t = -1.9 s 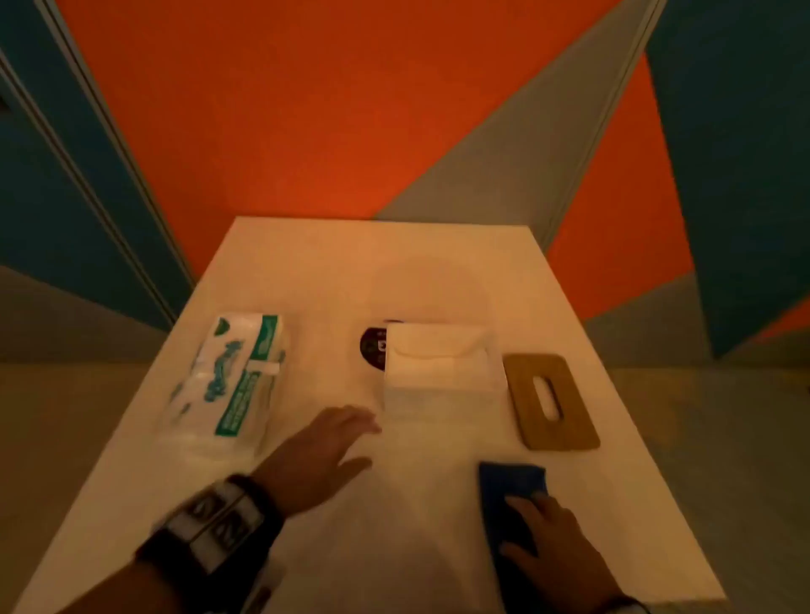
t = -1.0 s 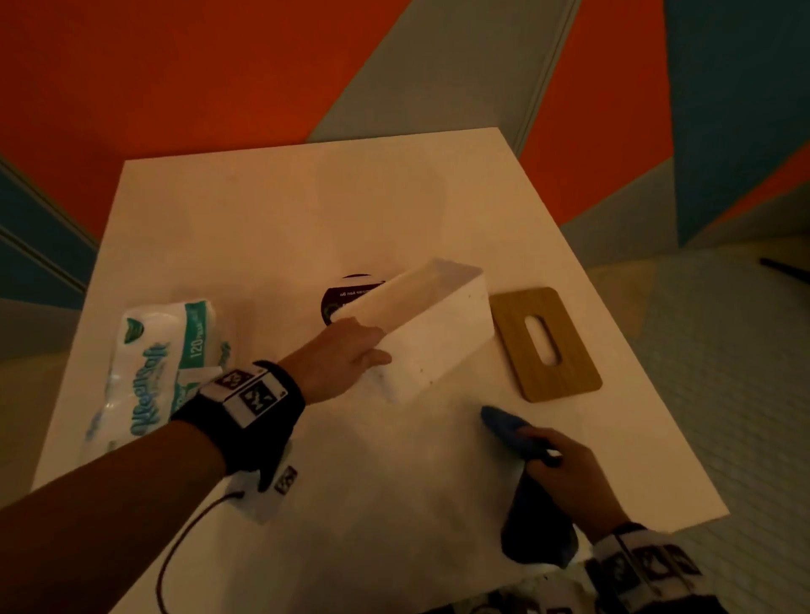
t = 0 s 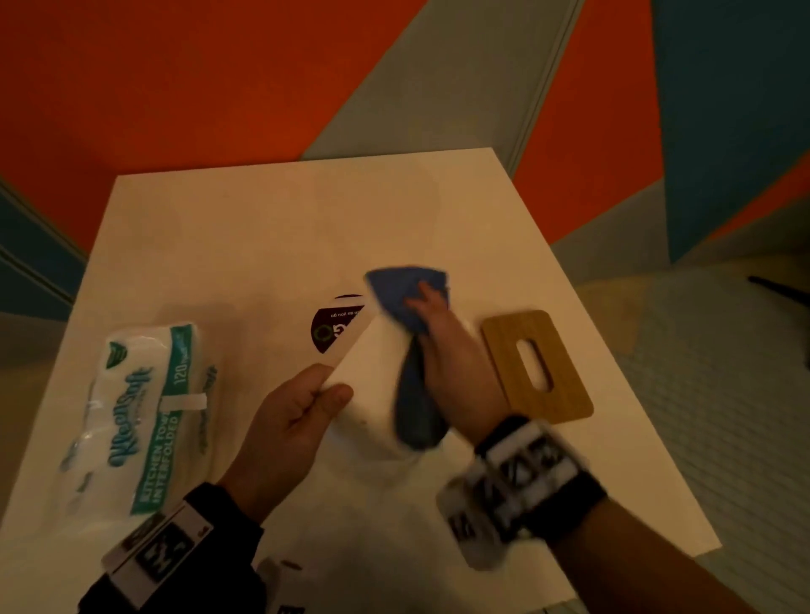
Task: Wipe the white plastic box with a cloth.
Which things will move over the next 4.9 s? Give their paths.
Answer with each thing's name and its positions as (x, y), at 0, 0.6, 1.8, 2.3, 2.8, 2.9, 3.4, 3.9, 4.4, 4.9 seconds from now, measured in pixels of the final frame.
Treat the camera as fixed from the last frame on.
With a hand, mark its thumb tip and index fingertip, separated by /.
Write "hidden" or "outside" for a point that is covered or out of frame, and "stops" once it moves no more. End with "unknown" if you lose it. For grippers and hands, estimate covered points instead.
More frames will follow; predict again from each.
white plastic box: (383, 373) (384, 351) (384, 357) (434, 382) (416, 389) (425, 398) (388, 412) (334, 405) (328, 383) (343, 360)
blue cloth: (413, 335) (440, 327) (456, 331) (502, 381) (477, 408) (453, 387) (406, 400) (386, 414) (424, 453) (432, 388)
left hand: (352, 395)/(355, 406) (330, 380)/(346, 392) (324, 371)/(351, 392) (412, 380)/(427, 363) (442, 414)/(464, 403) (446, 422)/(469, 420) (409, 448)/(418, 439) (367, 447)/(377, 443) (352, 435)/(340, 438) (367, 412)/(376, 394)
right hand: (423, 329)/(405, 289) (447, 296)/(438, 269) (454, 310)/(449, 273) (512, 339)/(503, 323) (462, 433)/(442, 378) (452, 407)/(430, 352) (397, 431)/(380, 371) (380, 446)/(363, 388) (419, 374)/(397, 360) (429, 358)/(428, 307)

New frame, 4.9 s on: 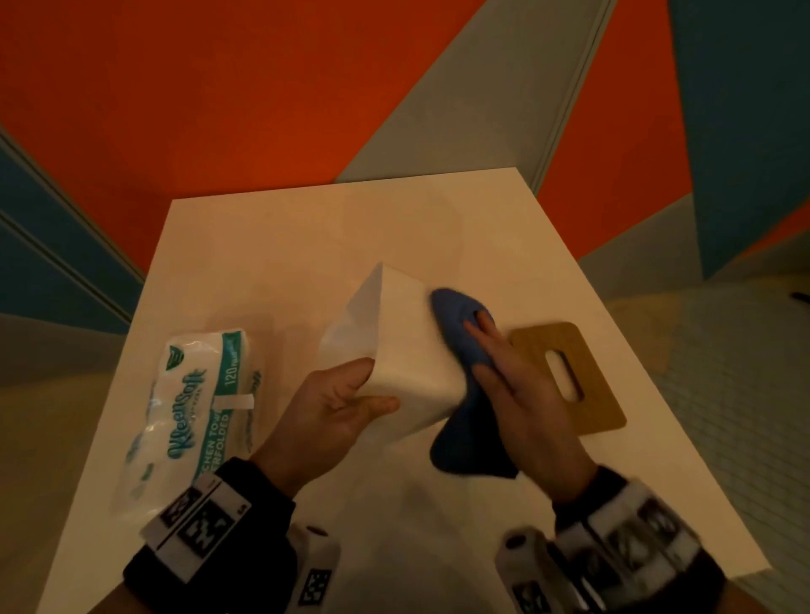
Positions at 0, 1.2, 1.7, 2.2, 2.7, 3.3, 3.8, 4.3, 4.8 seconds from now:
white plastic box: (395, 352) (418, 368) (432, 382) (430, 398) (430, 391) (445, 367) (441, 371) (432, 398) (443, 388)
blue cloth: (468, 386) (433, 388) (477, 347) (457, 345) (497, 421) (450, 396) (510, 372) (491, 386) (494, 381)
left hand: (410, 405)/(420, 387) (425, 440)/(438, 408) (413, 461)/(440, 420) (427, 477)/(434, 441) (436, 474)/(452, 449) (437, 408)/(447, 358) (410, 450)/(422, 370) (454, 377)/(468, 363) (426, 396)/(450, 394)
right hand: (465, 358)/(464, 311) (450, 417)/(416, 374) (469, 308)/(450, 282) (437, 297)/(414, 270) (484, 370)/(475, 331) (447, 434)/(430, 364) (505, 335)/(492, 306) (496, 409)/(475, 362) (498, 419)/(469, 375)

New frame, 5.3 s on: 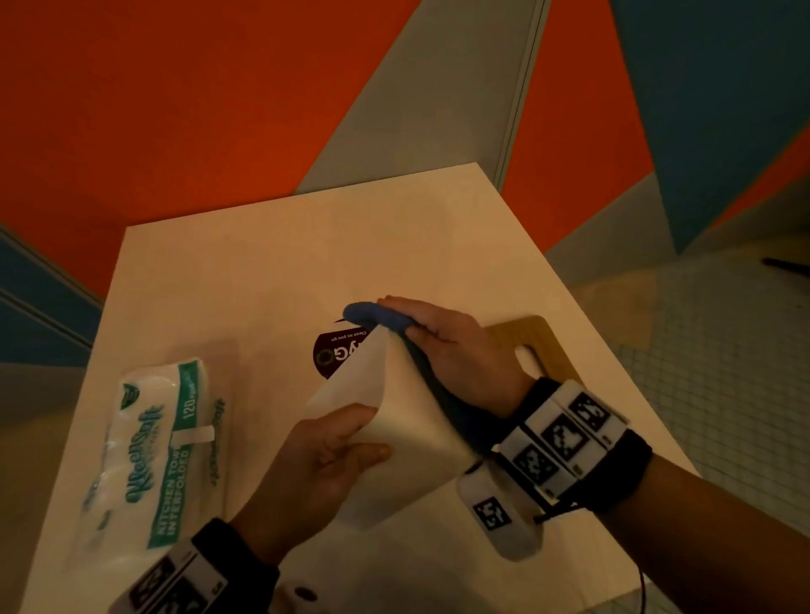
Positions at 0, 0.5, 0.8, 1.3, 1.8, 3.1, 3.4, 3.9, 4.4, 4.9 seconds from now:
white plastic box: (390, 424) (374, 412) (360, 416) (353, 409) (339, 422) (343, 413) (372, 393) (374, 407) (392, 406) (399, 422)
blue cloth: (424, 367) (426, 390) (426, 423) (432, 389) (415, 404) (411, 422) (401, 421) (406, 389) (437, 346) (461, 370)
left hand: (394, 440)/(415, 440) (393, 429)/(400, 424) (358, 416)/(361, 402) (369, 428)/(375, 415) (353, 404)/(355, 392) (353, 339)/(357, 361) (372, 372)/(386, 356) (371, 442)/(384, 412) (378, 470)/(378, 462) (380, 515)/(398, 487)
right hand: (405, 323)/(379, 297) (407, 348)/(381, 312) (424, 367)/(402, 335) (419, 332)/(391, 315) (416, 347)/(392, 325) (429, 384)/(410, 351) (407, 469)/(378, 430) (422, 382)/(387, 356) (440, 334)/(418, 308) (455, 342)/(439, 318)

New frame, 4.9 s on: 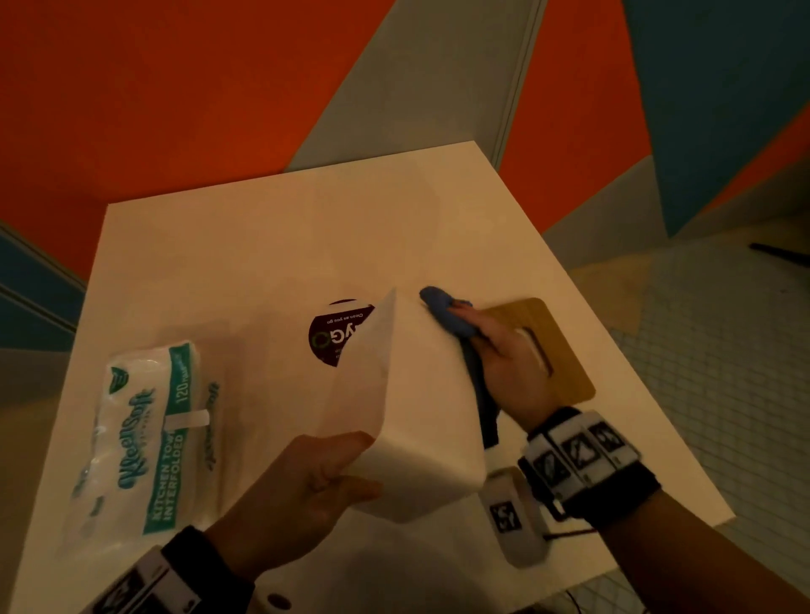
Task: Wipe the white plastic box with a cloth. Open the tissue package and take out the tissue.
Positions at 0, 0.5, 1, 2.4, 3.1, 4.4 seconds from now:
white plastic box: (408, 405) (401, 395) (411, 378) (420, 360) stops
blue cloth: (466, 352) (526, 484) (518, 488) stops
white and teal plastic tissue package: (146, 441) (146, 441) (146, 441) (146, 441) (56, 467) outside
left hand: (389, 499)/(409, 470) (330, 476)/(355, 489) (325, 389)/(364, 421) (253, 410)/(273, 376) (176, 472)/(191, 461) (59, 517)/(125, 486)
right hand: (459, 323)/(443, 299) (525, 468)/(497, 458) (492, 366)/(488, 346) (474, 377)/(463, 359) (189, 412)/(209, 410) (194, 337)/(160, 325)

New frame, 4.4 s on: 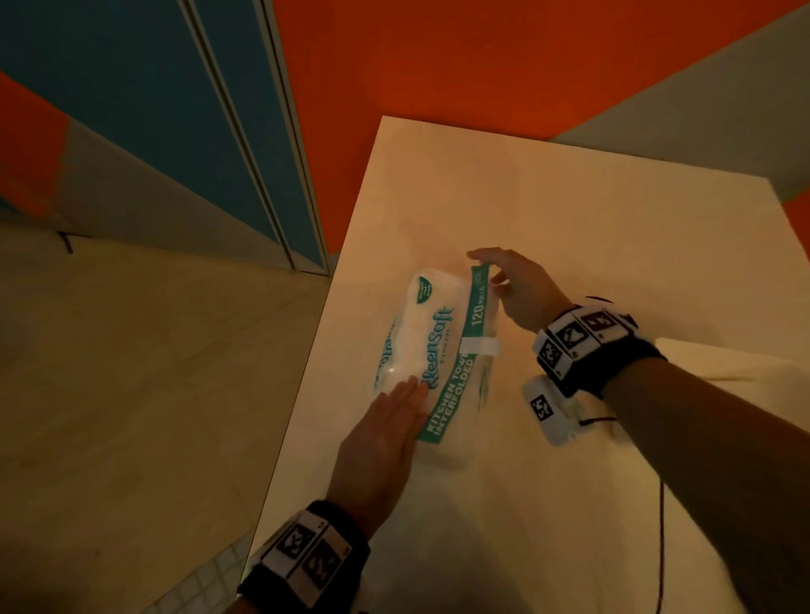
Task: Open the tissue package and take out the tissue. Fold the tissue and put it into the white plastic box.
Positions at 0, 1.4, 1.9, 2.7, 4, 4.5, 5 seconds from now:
white and teal plastic tissue package: (437, 357) (411, 351) (437, 364) (428, 360) (417, 360) stops
stack of white tissues: hidden (443, 356) (443, 356) (446, 357) (448, 355) (467, 318) (478, 388)
left hand: (419, 406)/(428, 396) (422, 390)/(383, 335) (430, 414)/(387, 342) (434, 331)/(425, 317) (451, 323)/(454, 292) (432, 291)/(422, 265) (429, 362)/(427, 329)
right hand: (500, 281)/(469, 257) (434, 507)/(420, 472) (449, 506)/(424, 474) (443, 521)/(421, 470) (456, 337)/(480, 287) (506, 362)/(517, 320) (543, 423)/(545, 382)

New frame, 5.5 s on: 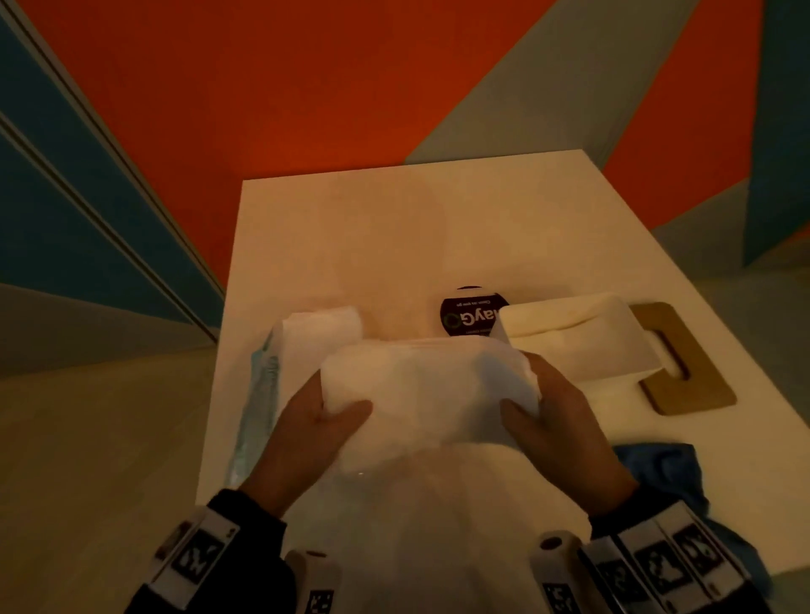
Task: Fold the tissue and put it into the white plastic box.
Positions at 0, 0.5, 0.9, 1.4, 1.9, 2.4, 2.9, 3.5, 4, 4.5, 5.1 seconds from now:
stack of white tissues: (428, 395) (618, 304) (588, 338) (565, 347) (566, 356) (552, 365) (549, 369) (563, 362) (578, 357) stops
left hand: (367, 393)/(355, 353) (567, 301)/(585, 227) (545, 333)/(535, 294) (529, 341)/(526, 319) (537, 340)/(527, 314) (516, 372)/(501, 366) (533, 379)/(529, 356) (555, 365)/(551, 361) (334, 372)/(325, 351) (316, 381)/(277, 353) (305, 357)/(289, 325)
right hand: (496, 391)/(492, 347) (672, 304)/(675, 264) (638, 322)/(631, 262) (645, 363)/(617, 346) (641, 373)/(629, 359) (600, 366)/(589, 367) (594, 371)/(572, 350) (589, 366)/(569, 365) (527, 387)/(510, 420) (352, 440)/(345, 420) (326, 443)/(325, 413)

